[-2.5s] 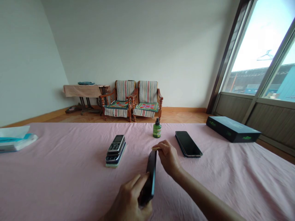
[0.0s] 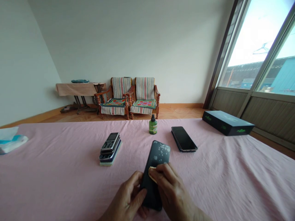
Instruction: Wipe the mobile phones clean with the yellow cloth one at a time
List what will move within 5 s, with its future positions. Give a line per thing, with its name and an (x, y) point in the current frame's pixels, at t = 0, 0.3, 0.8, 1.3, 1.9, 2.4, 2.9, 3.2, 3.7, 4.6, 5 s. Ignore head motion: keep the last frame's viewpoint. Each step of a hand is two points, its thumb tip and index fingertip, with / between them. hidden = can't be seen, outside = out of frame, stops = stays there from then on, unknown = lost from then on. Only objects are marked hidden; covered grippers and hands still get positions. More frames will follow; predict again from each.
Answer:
black smartphone: (155, 172) (155, 172) (158, 175) (152, 170) (181, 140) (183, 139) stops
small yellow cloth: (152, 173) (149, 182) (173, 148) (179, 150) (207, 146) (210, 145) (205, 145) (204, 146) (194, 147) (201, 145) (199, 145)
left hand: (151, 189)/(149, 189) (151, 187)/(150, 188) (152, 190)/(149, 191) (147, 179)/(146, 180) (179, 141)/(177, 140) unknown
right hand: (159, 176)/(148, 170) (159, 182)/(146, 182) (178, 152)/(170, 145) (181, 156)/(174, 151) (207, 146)/(201, 142) (208, 144)/(202, 141) (204, 145)/(199, 141) (203, 145)/(198, 141) (193, 147)/(190, 145) (200, 144)/(196, 141) (197, 143)/(194, 142)

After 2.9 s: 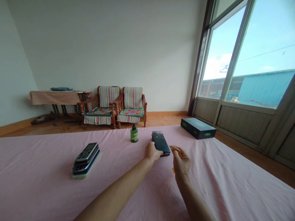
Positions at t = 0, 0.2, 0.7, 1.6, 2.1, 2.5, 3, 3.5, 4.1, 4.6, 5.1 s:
small yellow cloth: (175, 149) (174, 150) (165, 152) (172, 150) (170, 149) (169, 149) (169, 150) (149, 162) (143, 160) stops
silver and black keypad phone: (86, 152) (86, 152) (86, 152) (86, 152) (86, 152) (86, 152) (86, 152) (86, 152) (90, 153) (86, 153) (118, 171)
left hand: (161, 144)/(159, 142) (162, 146)/(160, 144) (147, 167)/(146, 154) (163, 167)/(157, 150) (164, 168)/(157, 150) (164, 171)/(157, 149) (164, 174)/(159, 149) (127, 170)/(129, 148) (96, 158)/(93, 147) (84, 157)/(86, 147) (115, 180)/(124, 165)
right hand: (174, 149)/(171, 146) (173, 149)/(170, 147) (164, 152)/(162, 150) (171, 148)/(169, 146) (168, 148)/(167, 147) (167, 148)/(166, 147) (167, 149)/(165, 148) (152, 165)/(145, 165) (145, 160)/(140, 163) stops

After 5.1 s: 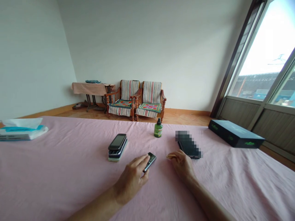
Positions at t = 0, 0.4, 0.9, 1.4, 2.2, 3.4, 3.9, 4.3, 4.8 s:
small yellow cloth: (170, 157) (170, 157) (168, 161) (162, 172) (157, 170) (164, 162) (159, 162) (156, 162) (160, 161)
silver and black keypad phone: (148, 162) (159, 174) stops
left hand: (145, 170)/(153, 157) (162, 197)/(157, 158) (159, 197)/(158, 150) (161, 196)/(156, 149) (160, 199)/(154, 147) stops
right hand: (174, 158)/(168, 158) (174, 158)/(168, 158) (171, 164)/(164, 162) (167, 174)/(160, 178) (163, 172)/(152, 173) (167, 164)/(160, 165) (163, 163)/(155, 165) (161, 162)/(153, 165) (164, 163)/(156, 164)

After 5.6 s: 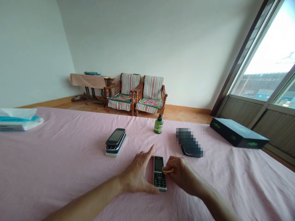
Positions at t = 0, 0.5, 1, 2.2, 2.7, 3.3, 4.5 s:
small yellow cloth: (167, 171) (166, 171) (161, 159) (164, 172) (164, 173) (157, 173) (159, 171)
left hand: (159, 195)/(153, 144) (160, 196)/(154, 145) (160, 195)/(154, 144) (158, 196)/(154, 145) (158, 196)/(154, 145) (157, 195)/(156, 149) (158, 196)/(160, 165)
right hand: (170, 171)/(167, 178) (168, 172)/(163, 179) (165, 160)/(159, 163) (169, 175)/(160, 179) (169, 176)/(161, 179) (163, 177)/(153, 181) (165, 173)/(155, 177)

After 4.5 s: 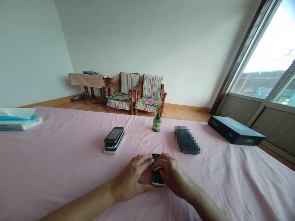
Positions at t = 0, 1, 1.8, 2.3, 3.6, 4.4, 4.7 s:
small yellow cloth: (157, 168) (154, 165) (159, 166) (162, 171) (162, 166) (157, 166) (156, 163)
silver and black keypad phone: (157, 170) (156, 167) (156, 166) (156, 167) (155, 164) (150, 162) (150, 161)
left hand: (156, 192)/(158, 162) (151, 185)/(157, 161) (150, 185)/(156, 163) (152, 185)/(157, 166) (150, 181)/(157, 164) (147, 175)/(152, 160) (147, 175)/(152, 160)
right hand: (163, 170)/(153, 174) (159, 167)/(149, 169) (166, 170)/(156, 173) (165, 173)/(159, 178) (166, 170)/(158, 172) (159, 166)/(156, 174) (161, 167)/(155, 171)

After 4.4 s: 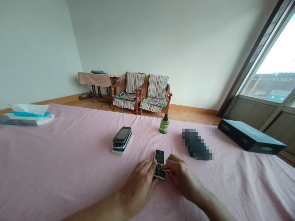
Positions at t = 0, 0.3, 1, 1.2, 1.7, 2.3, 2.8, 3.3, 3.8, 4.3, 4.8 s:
small yellow cloth: (166, 169) (165, 166) (166, 165) (166, 165) (166, 170) (167, 170) (165, 166) (167, 173) (162, 171) (161, 173) (163, 174)
right hand: (169, 169)/(166, 178) (170, 170)/(164, 175) (170, 168)/(164, 172) (170, 168)/(165, 173) (171, 172)/(166, 178) (171, 171)/(166, 176) (171, 171)/(165, 175) (174, 176)/(167, 181) (169, 175)/(161, 179) stops

